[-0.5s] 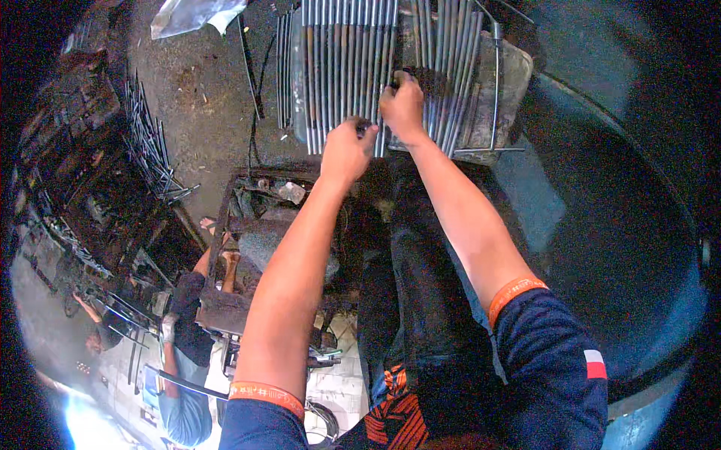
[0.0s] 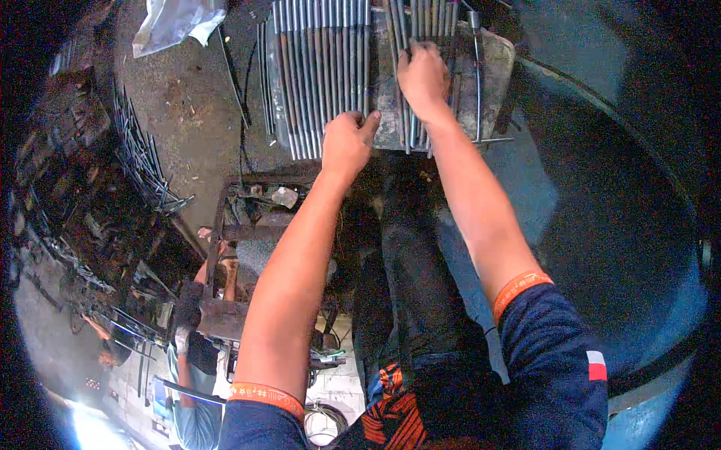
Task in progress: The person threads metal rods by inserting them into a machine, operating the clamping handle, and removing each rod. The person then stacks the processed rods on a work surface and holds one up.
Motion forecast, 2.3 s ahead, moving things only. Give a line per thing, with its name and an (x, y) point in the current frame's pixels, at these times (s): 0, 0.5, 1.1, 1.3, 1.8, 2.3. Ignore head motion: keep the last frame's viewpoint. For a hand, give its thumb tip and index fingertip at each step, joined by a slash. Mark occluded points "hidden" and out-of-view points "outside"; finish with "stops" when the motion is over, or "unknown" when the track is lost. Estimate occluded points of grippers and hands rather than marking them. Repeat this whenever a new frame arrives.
metal rod: hidden (400, 66) (380, 143) (303, 330) outside outside
left hand: (379, 114)/(365, 130) (352, 144)/(342, 152) (331, 248)/(328, 234) (292, 344)/(281, 316) outside outside
right hand: (401, 53)/(410, 45) (398, 45)/(401, 41) (376, 158)/(380, 131) (330, 323)/(290, 329) outside outside

